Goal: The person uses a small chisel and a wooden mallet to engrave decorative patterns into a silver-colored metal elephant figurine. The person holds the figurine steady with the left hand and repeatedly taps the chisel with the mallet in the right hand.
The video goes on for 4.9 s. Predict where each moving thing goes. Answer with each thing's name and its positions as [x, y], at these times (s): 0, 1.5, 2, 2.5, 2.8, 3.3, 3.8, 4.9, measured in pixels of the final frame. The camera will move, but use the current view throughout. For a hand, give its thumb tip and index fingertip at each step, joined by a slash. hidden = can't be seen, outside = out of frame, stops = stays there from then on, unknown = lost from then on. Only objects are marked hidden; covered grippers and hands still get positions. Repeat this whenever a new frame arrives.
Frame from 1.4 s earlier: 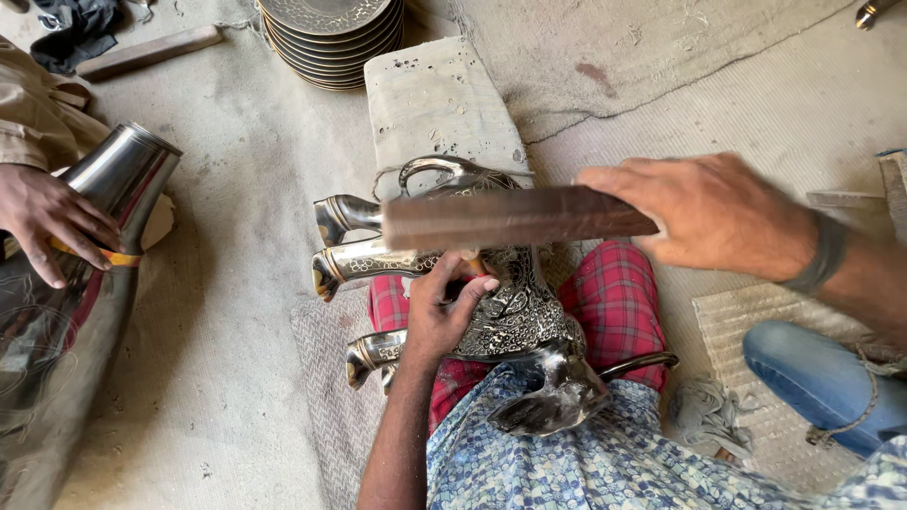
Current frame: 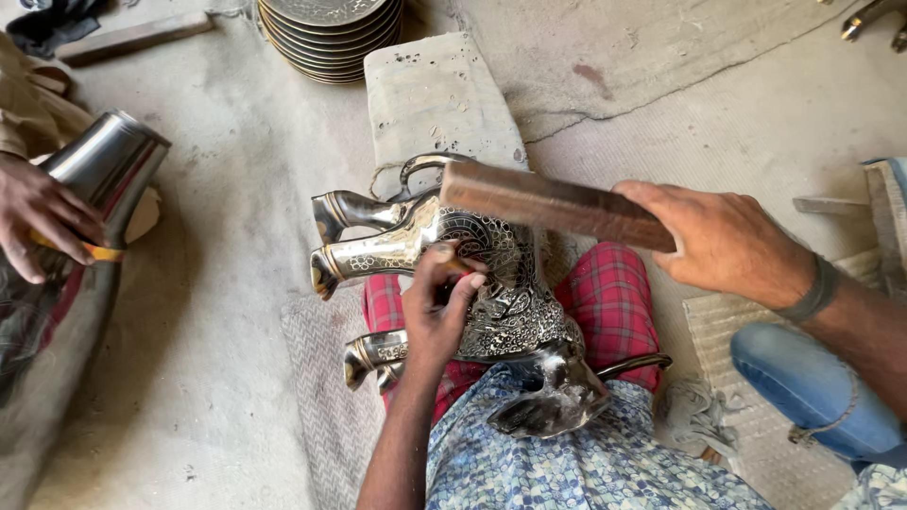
long wooden mallet stick: [581, 211] [483, 183] [526, 189] [560, 220] [563, 222] [584, 235] [569, 196] [568, 252]
small orange and red chisel: [462, 268] [467, 270] [469, 274] [470, 274] [472, 276] [477, 281] [484, 274] [476, 282]
left hand: [484, 278]/[462, 245] [487, 284]/[464, 255] [490, 289]/[469, 257] [490, 291]/[481, 273] [489, 292]/[479, 268] [490, 292]/[485, 263] [493, 295]/[488, 265] [474, 291]/[475, 284]
right hand: [646, 253]/[616, 188] [581, 220]/[523, 156] [614, 241]/[569, 170] [632, 231]/[595, 185] [646, 249]/[606, 186] [658, 237]/[594, 192] [627, 255]/[601, 188] [639, 278]/[599, 209]

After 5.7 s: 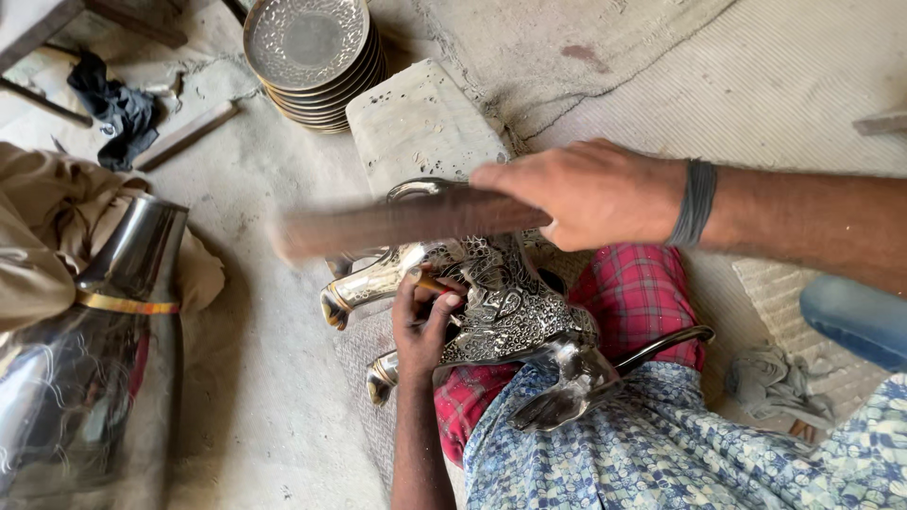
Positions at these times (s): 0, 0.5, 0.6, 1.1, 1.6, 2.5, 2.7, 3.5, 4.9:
long wooden mallet stick: [453, 217] [486, 233] [470, 228] [557, 249] [608, 162] [551, 233] [569, 232] [545, 195] [542, 156]
small orange and red chisel: [434, 285] [435, 289] [428, 290] [430, 268] [462, 263] [460, 264] [454, 246] stops
left hand: [455, 296]/[433, 267] [448, 297]/[432, 276] [446, 298]/[429, 274] [446, 283]/[421, 246] [469, 285]/[467, 247] [463, 278]/[464, 253] [463, 271]/[456, 228] [467, 270]/[460, 236] [462, 272]/[451, 226]
right hand: [537, 216]/[468, 169] [533, 196]/[476, 175] [536, 203]/[471, 176] [605, 279]/[581, 226] [599, 259]/[594, 216] [617, 250]/[587, 198] [625, 265]/[602, 204] [607, 217]/[580, 163] [594, 217]/[567, 166]

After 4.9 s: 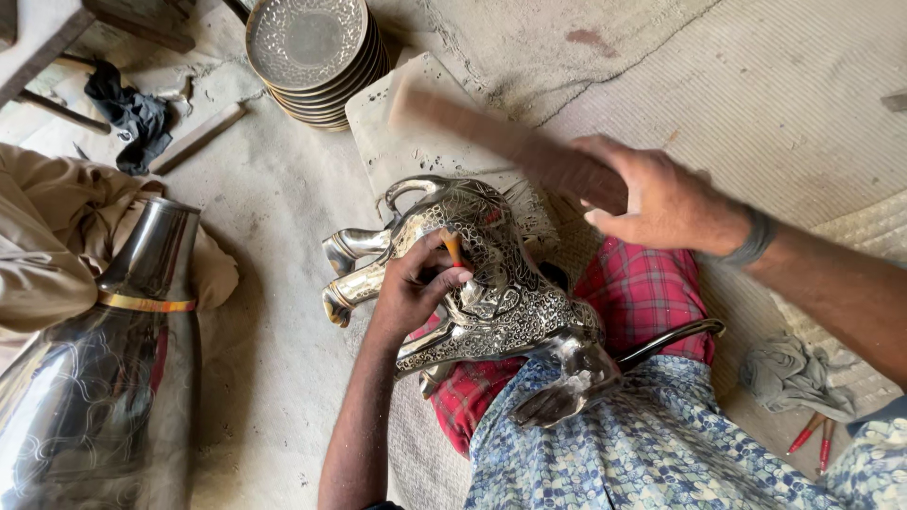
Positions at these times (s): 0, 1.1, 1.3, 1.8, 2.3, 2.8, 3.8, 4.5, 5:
long wooden mallet stick: [539, 156] [630, 149] [608, 163] [574, 225] [599, 189] [588, 236] [598, 269] [600, 280] [673, 242]
small orange and red chisel: [456, 254] [485, 249] [485, 249] [484, 253] [484, 252] [483, 257] [503, 283] stops
left hand: [465, 277]/[452, 232] [487, 278]/[485, 227] [486, 278]/[486, 227] [486, 276]/[488, 226] [484, 277]/[490, 227] [481, 275]/[491, 232] [496, 294]/[526, 271] stops
right hand: [597, 215]/[565, 165] [612, 253]/[607, 195] [616, 251]/[607, 196] [624, 253]/[611, 196] [631, 255]/[618, 204] [643, 261]/[631, 216] [629, 307]/[641, 267] [634, 305]/[645, 272] [634, 315]/[645, 293]

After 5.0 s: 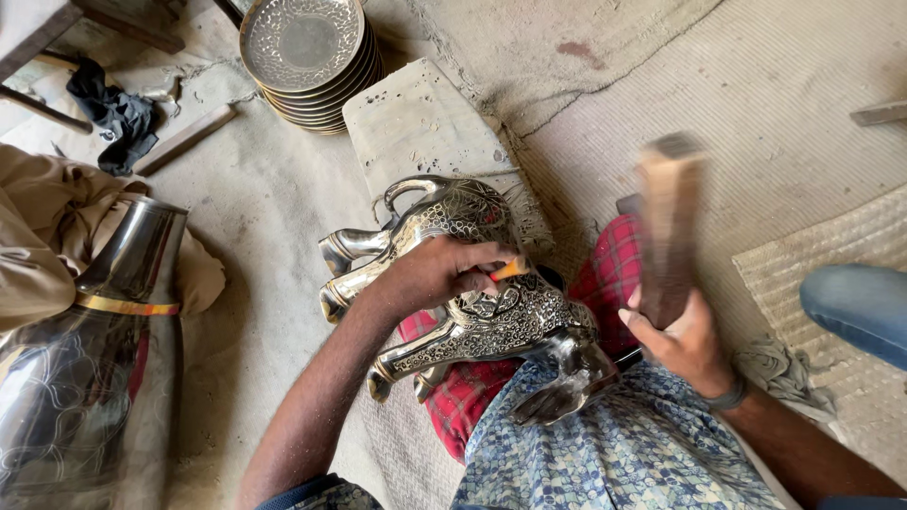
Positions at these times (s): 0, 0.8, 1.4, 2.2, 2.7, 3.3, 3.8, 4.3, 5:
long wooden mallet stick: [669, 241] [589, 234] [551, 184] [554, 194] [555, 186] [565, 204] [550, 202] [545, 202] [566, 219]
small orange and red chisel: [503, 272] [474, 247] [469, 247] [464, 252] [461, 264] [461, 266] [454, 266] [451, 268] [455, 276]
left hand: [498, 286]/[521, 261] [482, 271]/[473, 223] [480, 275]/[468, 232] [475, 276]/[465, 231] [470, 284]/[463, 242] [470, 285]/[455, 248] [466, 285]/[458, 255] [466, 288]/[456, 257] [463, 293]/[460, 270]
right hand: [629, 312]/[641, 290] [642, 268]/[627, 217] [619, 220]/[587, 159] [619, 203]/[580, 163] [618, 227]/[581, 169] [614, 213]/[566, 159] [616, 211]/[574, 170] [625, 230]/[583, 178] [621, 214]/[577, 171]

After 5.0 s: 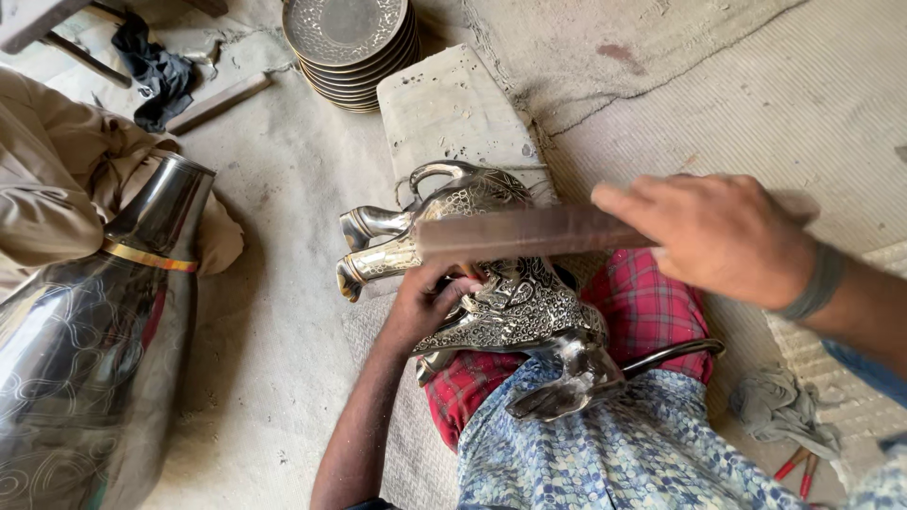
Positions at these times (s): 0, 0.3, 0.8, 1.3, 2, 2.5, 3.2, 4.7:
long wooden mallet stick: [588, 228] [597, 249] [588, 308] [633, 275] [536, 155] [509, 168] [535, 207] [540, 203]
small orange and red chisel: [471, 273] [467, 284] [459, 235] [446, 244] [457, 253] stops
left hand: [476, 291]/[476, 268] [471, 290]/[473, 277] [470, 255]/[460, 206] [459, 264]/[447, 218] [472, 273]/[455, 228] [468, 275]/[453, 234] [469, 278]/[455, 236] [470, 278]/[466, 249]
right hand: [644, 229]/[606, 181] [652, 254]/[616, 204] [612, 357]/[612, 305] [621, 339]/[638, 294] [573, 234]/[557, 165] [590, 218]/[540, 153] [600, 211]/[548, 158] [606, 221]/[568, 163]

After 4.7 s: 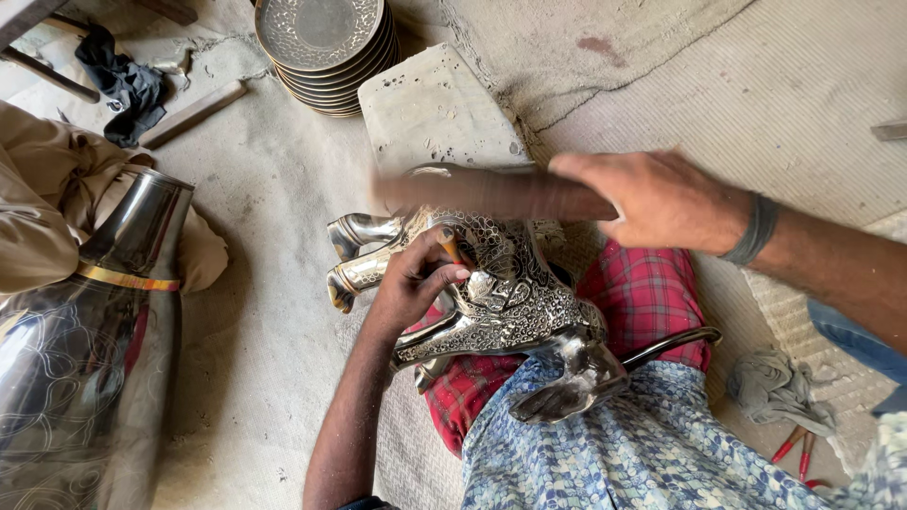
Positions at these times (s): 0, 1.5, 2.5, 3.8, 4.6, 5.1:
long wooden mallet stick: [531, 197] [554, 138] [588, 193] [557, 190] [565, 129] [563, 193]
small orange and red chisel: [455, 254] [469, 242] stops
left hand: [464, 275]/[459, 246] [473, 266]/[471, 219] [479, 254]/[469, 204] [474, 257]/[473, 208] stops
right hand: [599, 212]/[559, 155] [617, 219]/[588, 157] [640, 236]/[611, 176] [624, 229]/[596, 166] [615, 205]/[590, 155] [614, 216]/[581, 159]

